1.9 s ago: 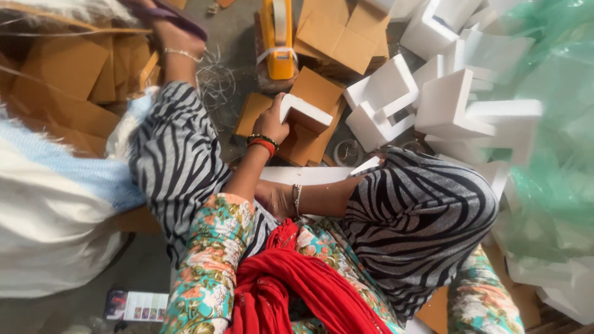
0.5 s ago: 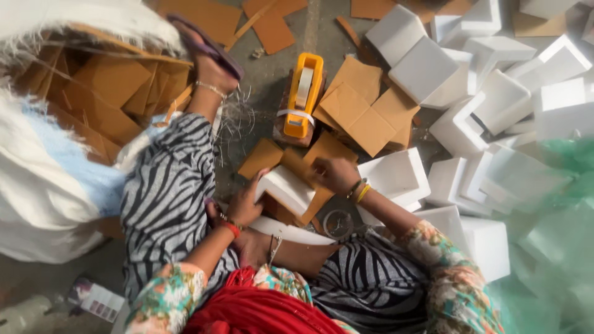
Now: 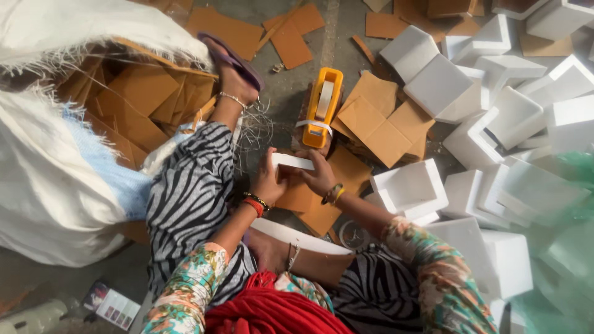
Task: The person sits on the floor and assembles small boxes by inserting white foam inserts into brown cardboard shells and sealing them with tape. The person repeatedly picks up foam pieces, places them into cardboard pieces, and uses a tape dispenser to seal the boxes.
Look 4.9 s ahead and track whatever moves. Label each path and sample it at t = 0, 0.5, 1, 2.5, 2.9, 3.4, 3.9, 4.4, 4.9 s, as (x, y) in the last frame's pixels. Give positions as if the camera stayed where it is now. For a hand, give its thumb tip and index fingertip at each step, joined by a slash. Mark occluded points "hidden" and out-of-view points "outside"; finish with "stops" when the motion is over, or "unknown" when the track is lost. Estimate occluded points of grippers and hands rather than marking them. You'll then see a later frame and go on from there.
white foam corner insert: (291, 162) (290, 169) (291, 165) (289, 163) (298, 168) (300, 169) (303, 170) (305, 189) (283, 164)
brown cardboard outer shell: (302, 155) hidden hidden hidden hidden hidden hidden (298, 169) hidden
left hand: (283, 177)/(273, 146) (289, 170)/(285, 158) (290, 171)/(284, 156) (257, 156)/(265, 155) (292, 174)/(301, 160) (292, 174)/(300, 160) (288, 173)/(302, 161) (283, 181)/(297, 175) (280, 165)/(280, 149)
right hand: (298, 171)/(301, 155) (321, 135)/(317, 140) (298, 183)/(301, 190) (312, 178)/(316, 158) (324, 138)/(322, 142) (305, 180)/(308, 192) (313, 149)/(309, 151) (319, 168)/(319, 163) (305, 177)/(306, 159)

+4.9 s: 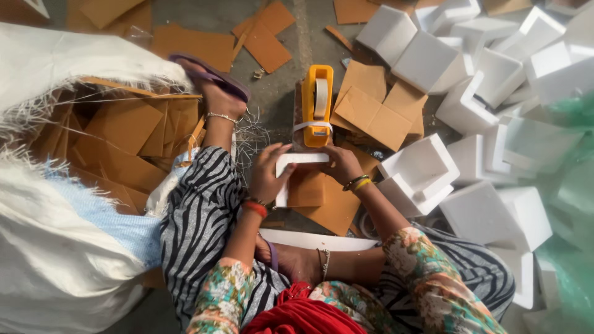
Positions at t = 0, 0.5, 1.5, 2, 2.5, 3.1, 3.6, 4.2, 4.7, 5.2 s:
white foam corner insert: (295, 161) (307, 159) (313, 155) (320, 154) (285, 164) (300, 162) (299, 164) (316, 167) (338, 177) hidden
brown cardboard outer shell: hidden hidden hidden (314, 141) (310, 179) (314, 184) (322, 186) (336, 173) (361, 201) hidden
left hand: (294, 162)/(290, 147) (304, 161)/(303, 149) (288, 165)/(308, 149) (286, 167)/(286, 148) (298, 161)/(288, 143) (306, 162)/(301, 152) (318, 174)/(303, 153) (335, 206)/(330, 174) (303, 175)/(307, 154) (295, 182)/(285, 162)
right hand: (319, 169)/(316, 152) (323, 116)/(325, 123) (322, 144)/(320, 148) (345, 143)/(331, 139) (335, 126)/(332, 125) (316, 171)/(332, 154) (311, 135)/(317, 145) (338, 176)/(346, 152) (381, 137)/(384, 130) (421, 162)/(444, 168)

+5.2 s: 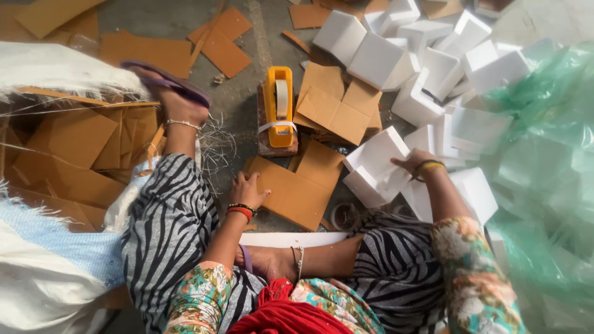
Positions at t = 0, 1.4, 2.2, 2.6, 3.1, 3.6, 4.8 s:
white foam corner insert: (381, 160) (300, 194) (298, 192) (294, 204) (294, 172) (293, 169) (301, 176)
brown cardboard inner liner: (338, 106) (338, 106) (337, 84) (303, 176) (298, 189) (294, 191) (294, 199)
left hand: (268, 191)/(257, 173) (265, 180)/(257, 162) (286, 192)/(282, 166) (282, 187)/(276, 175) (284, 194)/(278, 182) (280, 189)/(279, 174) (295, 183)/(284, 161)
right hand: (385, 161)/(406, 165) (320, 195)/(298, 173) (370, 116)/(365, 101) (346, 215)/(330, 177) (311, 214)/(290, 192) (307, 214)/(287, 199) (299, 224)/(283, 203)

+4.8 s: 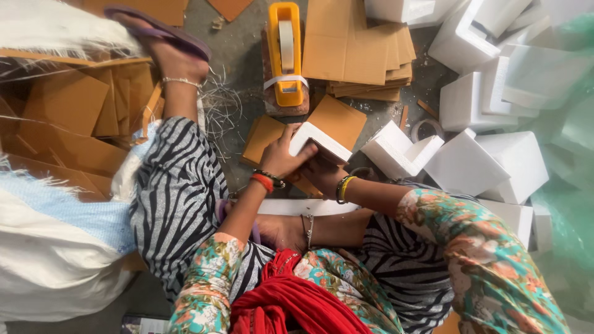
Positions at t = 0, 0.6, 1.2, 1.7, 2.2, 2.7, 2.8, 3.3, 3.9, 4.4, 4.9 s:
white foam corner insert: (317, 142) (306, 162) (294, 148) (288, 148) (288, 145) (286, 136) (287, 136) (284, 131) (291, 133) (284, 128) (284, 127)
brown cardboard inner liner: (311, 165) (304, 185) (290, 179) (291, 176) (290, 172) (282, 168) (284, 167) (284, 164) (289, 165) (295, 151) (281, 162)
brown cardboard outer shell: (325, 125) (322, 133) (282, 131) hidden hidden hidden hidden hidden hidden (266, 118) hidden
left hand: (311, 149)/(300, 124) (285, 176)/(280, 143) (294, 148)/(284, 128) (288, 143)/(277, 138) (290, 148)/(280, 135) (285, 139)/(280, 126) (286, 139)/(282, 126) (286, 141)/(279, 124) (280, 144)/(283, 126) (266, 143)/(259, 129) (284, 134)/(276, 112)
right hand: (318, 191)/(300, 168) (342, 106)/(351, 118) (301, 160)/(299, 143) (300, 158)/(298, 139) (296, 155)/(297, 139) (314, 85)/(318, 82) (296, 82)/(301, 91) (300, 143)/(310, 148) (298, 110)/(296, 115) (317, 114)/(305, 122) (296, 134)/(292, 115)

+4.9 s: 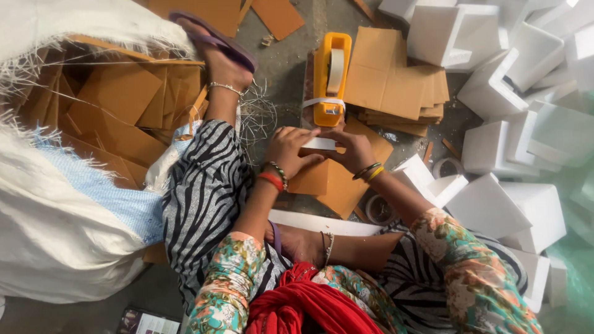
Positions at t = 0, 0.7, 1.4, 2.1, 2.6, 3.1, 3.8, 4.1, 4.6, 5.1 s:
white foam corner insert: (319, 144) (326, 144) (330, 145) (337, 175) (300, 136) (326, 140) (329, 139) (329, 137) (328, 142) (350, 140)
brown cardboard inner liner: (310, 176) (316, 175) (320, 173) (325, 190) (313, 163) (317, 171) (323, 171) (322, 169) (320, 169) (332, 168)
brown cardboard outer shell: hidden hidden hidden (325, 155) hidden hidden hidden hidden hidden (373, 160)
left hand: (319, 151)/(314, 129) (314, 150)/(323, 134) (316, 150)/(327, 134) (320, 174)/(337, 170) (268, 136)/(271, 135) (323, 142)/(326, 129) (324, 140)/(325, 129) (324, 139)/(325, 128) (322, 150)/(330, 133) (313, 149)/(299, 128)
right hand: (329, 152)/(327, 133) (334, 163)/(332, 174) (336, 124)/(335, 127) (344, 159)/(341, 147) (339, 150)/(339, 130) (348, 103)/(350, 102) (337, 154)/(350, 151) (333, 143)/(338, 117) (347, 140)/(332, 130) (379, 141)/(372, 121)

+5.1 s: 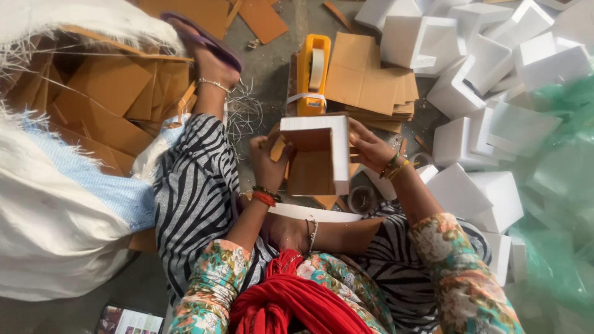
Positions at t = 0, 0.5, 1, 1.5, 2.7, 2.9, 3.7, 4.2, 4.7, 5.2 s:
white foam corner insert: (325, 135) (287, 144) (296, 143) (298, 145) (328, 190) hidden hidden hidden hidden hidden
brown cardboard outer shell: (347, 153) (314, 167) (313, 168) (322, 170) (353, 222) hidden hidden hidden hidden hidden
white foam corner insert: (417, 44) (417, 44) (417, 44) (417, 44) (417, 44) (417, 44) outside (334, 134) (332, 176) (336, 179)
left hand: (290, 143)/(277, 123) (295, 145)/(289, 132) (303, 141)/(301, 133) (313, 145)/(303, 132) (291, 177)/(309, 160) (285, 152)/(274, 137) (287, 175)/(280, 140) (284, 170)/(280, 142) (287, 172)/(279, 142) (284, 162)/(278, 130)
right hand: (352, 135)/(345, 118) (322, 100)/(320, 100) (318, 147)/(332, 132) (316, 128)/(328, 130) (353, 160)/(344, 158) (442, 43)/(441, 33) (448, 44)/(447, 29) (395, 126)/(395, 116) (353, 163)/(346, 142) (348, 167)/(343, 140)

